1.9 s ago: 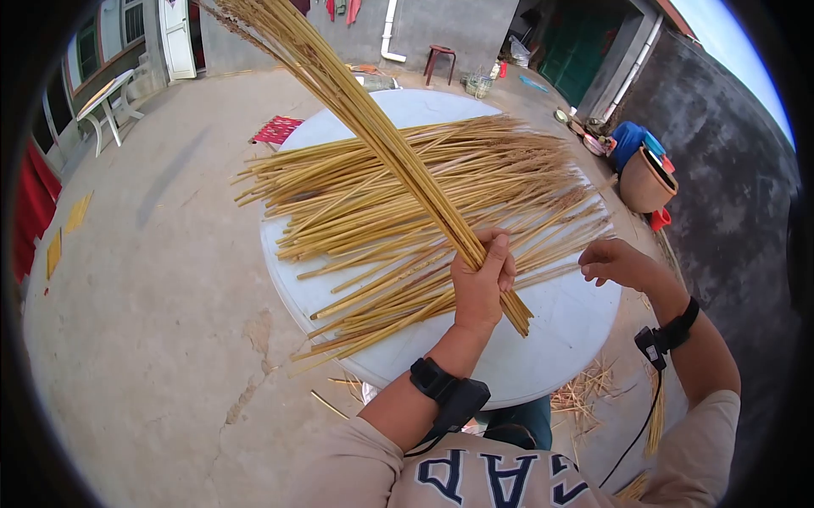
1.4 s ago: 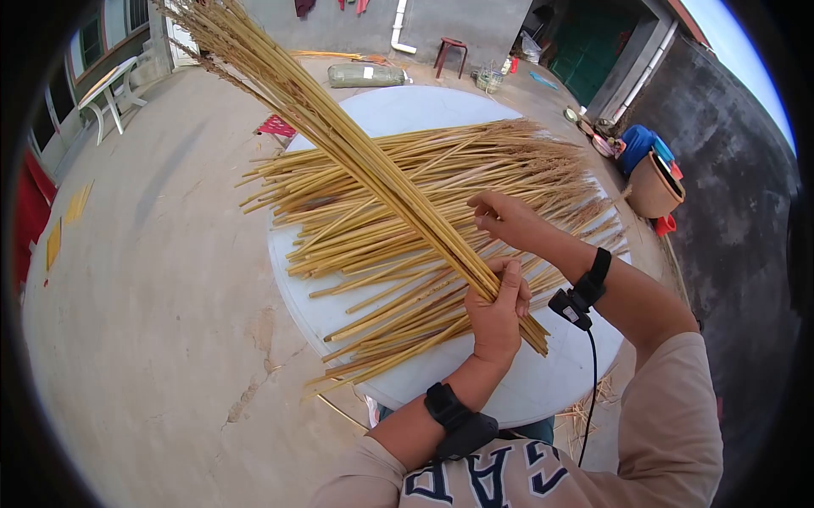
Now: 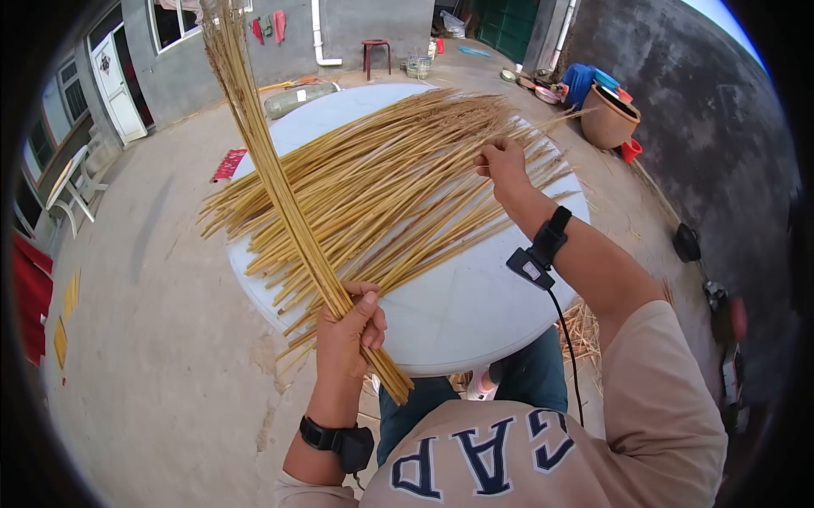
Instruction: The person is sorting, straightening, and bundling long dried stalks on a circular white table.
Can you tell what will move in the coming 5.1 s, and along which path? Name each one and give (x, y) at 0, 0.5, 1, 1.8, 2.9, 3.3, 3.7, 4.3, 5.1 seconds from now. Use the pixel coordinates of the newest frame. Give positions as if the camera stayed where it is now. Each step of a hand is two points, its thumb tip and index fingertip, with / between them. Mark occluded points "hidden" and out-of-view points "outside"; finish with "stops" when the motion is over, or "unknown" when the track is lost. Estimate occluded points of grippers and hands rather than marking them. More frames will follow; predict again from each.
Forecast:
bundle of dried stalks: (290, 210) (430, 213) (466, 214) (420, 219) (350, 198) (325, 201) (262, 136) (124, 204) (80, 147)
single dried stalk: (452, 175) (519, 231) (489, 228) (442, 193) hidden hidden hidden hidden (98, 133)
left hand: (369, 291)/(370, 291) (486, 284)/(486, 273) (496, 285)/(488, 290) (446, 282)/(443, 282) (439, 284)/(439, 285) (438, 283)/(437, 284) (402, 220)/(397, 220) (220, 242)/(222, 243) (223, 192)/(226, 197)
right hand: (482, 146)/(481, 145) (521, 270)/(523, 266) (568, 273)/(564, 261) (577, 277)/(573, 260) (579, 277)/(574, 267) (579, 268)/(575, 259) (586, 204)/(579, 204) (405, 142)/(392, 136) (410, 176)/(404, 173)

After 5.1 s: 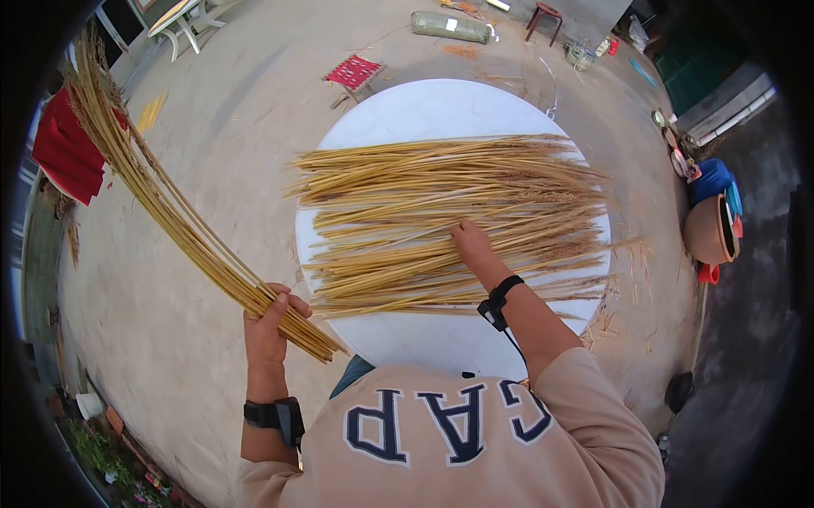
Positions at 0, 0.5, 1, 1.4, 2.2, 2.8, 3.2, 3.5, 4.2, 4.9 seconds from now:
bundle of dried stalks: (178, 226) (183, 212) (201, 207) (207, 213) (393, 161) (189, 218) (148, 280) (169, 279) (192, 233) (212, 249)
single dried stalk: (191, 210) (230, 166) (246, 169) (243, 175) (431, 143) (251, 188) (191, 226) (229, 232) (289, 180) (217, 119)
single dried stalk: hidden hidden hidden hidden hidden hidden hidden hidden (698, 233) (528, 152)
small pile of dried stalks: (445, 267) (447, 271) (455, 280) (454, 287) (478, 294) (478, 294) (449, 303) (448, 307) (451, 313) (451, 313)
left hand: (284, 294)/(287, 289) (297, 308)/(298, 302) (307, 302)/(307, 296) (312, 296)/(312, 290) (382, 271)/(389, 267) (268, 297)/(267, 297) (244, 344)/(242, 344) (262, 351)/(261, 350) (280, 341)/(277, 341) (231, 179)/(255, 201)
right hand: (456, 237)/(454, 232) (462, 247)/(458, 242) (466, 261)/(463, 255) (467, 260)/(463, 255) (446, 273)/(435, 264) (444, 265)/(436, 259) (439, 286)/(436, 283) (438, 280)/(434, 277) (704, 228)/(706, 220) (587, 163)/(596, 168)

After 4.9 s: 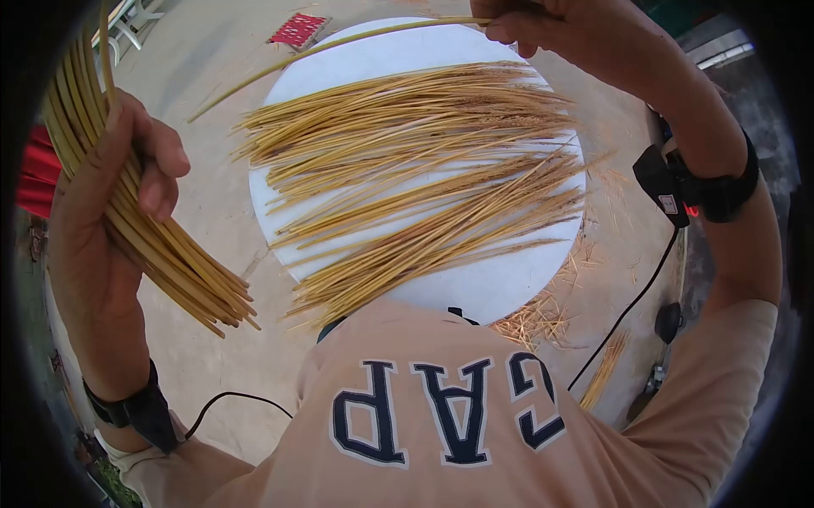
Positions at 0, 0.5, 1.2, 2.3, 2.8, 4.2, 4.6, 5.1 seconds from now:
bundle of dried stalks: (108, 178) (193, 147) (135, 264) (174, 235) (181, 229) (291, 132) (163, 182) (228, 158)
single dried stalk: (107, 63) (221, 109) (136, 226) (206, 202) (217, 201) hidden hidden hidden
single dried stalk: (426, 23) (258, 144) (200, 191) (282, 164) (294, 167) hidden hidden hidden
left hand: (119, 109)/(144, 126) (236, 177)/(240, 181) (206, 324)/(208, 326) (238, 317)/(238, 320) (243, 315)/(243, 318) (299, 253)/(293, 247) (232, 282)/(231, 283) (258, 268)/(257, 272)
right hand: (499, 21)/(515, 30) (282, 107)/(262, 108) (404, 220)/(397, 215) (417, 212)/(411, 205) (417, 229)/(414, 226) (400, 201)/(396, 189) (454, 225)/(450, 222) (436, 211)/(427, 205)

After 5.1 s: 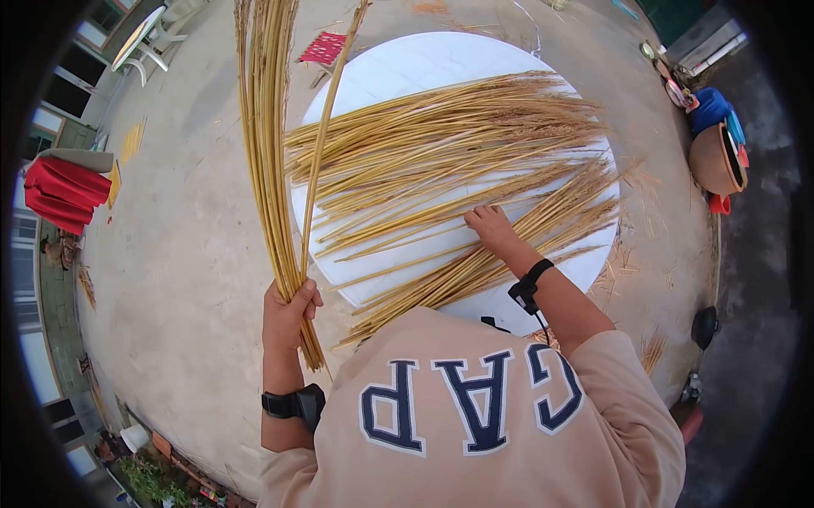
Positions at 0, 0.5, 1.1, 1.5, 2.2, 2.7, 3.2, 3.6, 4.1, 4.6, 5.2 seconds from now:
bundle of dried stalks: (272, 178) (489, 140) (160, 125) (541, 119) (559, 128) (554, 115) (563, 125) (552, 117) (583, 114) (518, 148) (383, 66)
left hand: (305, 282)/(304, 285) (405, 263)/(397, 251) (286, 196)/(279, 186) (466, 234)/(466, 224) (492, 222)/(487, 168) (491, 226)/(487, 168) (477, 236)/(472, 177) (491, 232)/(492, 184) (495, 230)/(493, 194) (427, 231)/(421, 210) (332, 128)/(325, 118)
right hand: (474, 223)/(465, 217) (447, 249)/(441, 243) (423, 238)/(420, 188) (457, 223)/(438, 125) (445, 187)/(452, 160) (441, 192)/(448, 165) (453, 181)/(461, 167) (443, 191)/(454, 169) (462, 175)/(474, 165) (513, 156)/(510, 144) (486, 265)/(493, 216)

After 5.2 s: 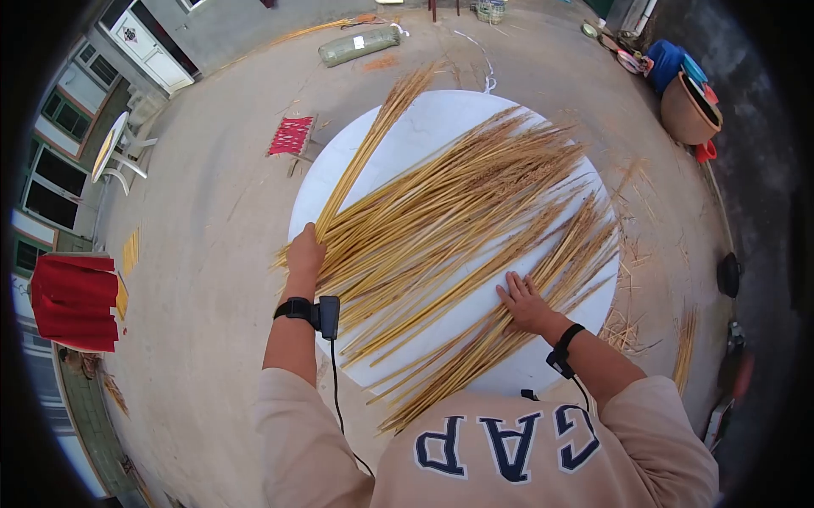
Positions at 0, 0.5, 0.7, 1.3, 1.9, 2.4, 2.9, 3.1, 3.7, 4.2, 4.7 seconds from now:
bundle of dried stalks: (354, 168) (373, 156) (402, 185) (373, 161) (372, 175) (356, 201) stops
large pile of dried stalks: (426, 210) (426, 210) (439, 200) (436, 245) stops
small pile of dried stalks: (509, 317) (509, 317) (509, 317) (509, 317) (509, 317) (509, 317) (495, 324) (497, 329) (500, 337) (500, 348) (539, 372)
left hand: (323, 246)/(314, 238) (329, 221)/(325, 209) (345, 240)/(346, 223) (337, 230)/(328, 222) (345, 232)/(322, 204) (352, 252)/(324, 222) (429, 400)/(425, 372) (412, 393)/(414, 369) (385, 398)/(373, 376) (382, 409)/(359, 392) (368, 415)/(369, 405)

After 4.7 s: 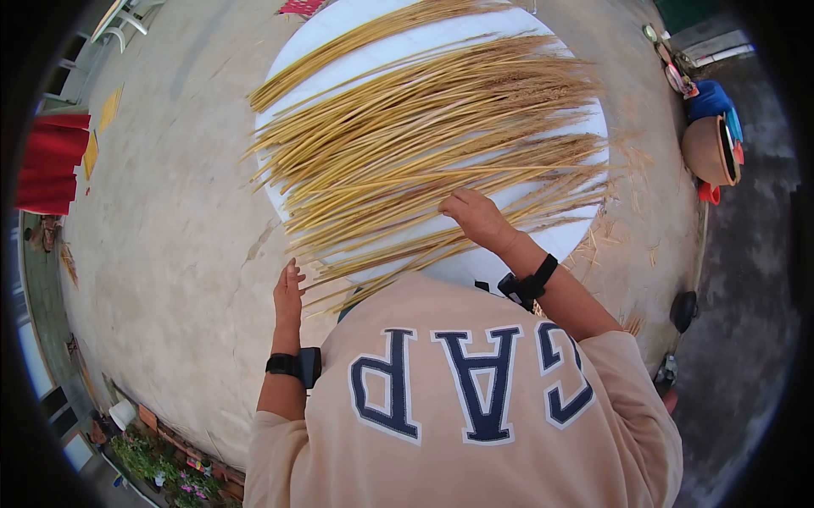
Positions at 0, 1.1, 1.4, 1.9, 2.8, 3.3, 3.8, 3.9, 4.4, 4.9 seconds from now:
single dried stalk: hidden (384, 249) (361, 250) (324, 253) (333, 262) (90, 270) (147, 191) (163, 180) (210, 171) (226, 163)
left hand: (289, 268)/(295, 261) (333, 273)/(342, 252) (305, 285)/(313, 272) (226, 298)/(233, 287) (235, 299)/(239, 287) (182, 334)/(178, 326) (225, 309)/(223, 299) (232, 305)/(230, 296) (252, 294)/(251, 284) (261, 294)/(259, 283)
right hand: (453, 218)/(444, 212) (411, 237)/(400, 222) (505, 169)/(501, 154) (540, 139)/(538, 131) (519, 165)/(515, 157) (468, 215)/(461, 209) (450, 251)/(444, 245) (452, 244)/(448, 240) (455, 250)/(451, 246) (460, 231)/(457, 226)

